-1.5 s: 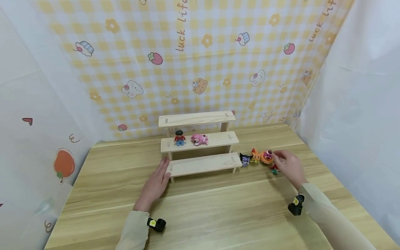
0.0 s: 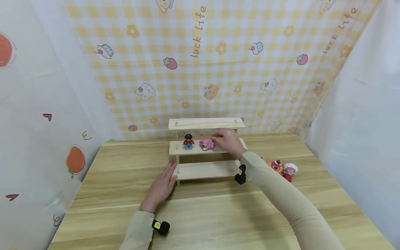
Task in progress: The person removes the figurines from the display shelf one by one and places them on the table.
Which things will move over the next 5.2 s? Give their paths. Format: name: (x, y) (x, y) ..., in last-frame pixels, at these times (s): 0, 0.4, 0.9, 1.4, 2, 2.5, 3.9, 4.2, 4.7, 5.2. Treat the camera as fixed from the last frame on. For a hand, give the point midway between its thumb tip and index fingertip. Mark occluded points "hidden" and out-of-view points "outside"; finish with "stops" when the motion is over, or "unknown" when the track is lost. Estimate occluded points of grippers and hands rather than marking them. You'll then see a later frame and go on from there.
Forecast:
pink bear figurine: (208, 144) (208, 144) (209, 145) (215, 146) (234, 148) (257, 159) (267, 180) stops
right hand: (208, 138) (208, 141) (210, 142) (217, 144) (237, 146) (262, 158) (272, 180) (271, 179) (269, 175) (264, 170)

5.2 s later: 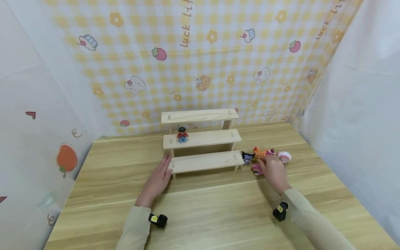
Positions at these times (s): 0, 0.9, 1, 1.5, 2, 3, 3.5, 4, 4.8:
boy figurine in red jacket and blue pants: (182, 135) (182, 135) (182, 135) (182, 135) (182, 135) (197, 135) (220, 136) (238, 143) (250, 167)
right hand: (259, 160) (232, 149) (229, 147) (207, 137) (182, 130) (192, 130) (218, 131) (237, 138) (251, 162)

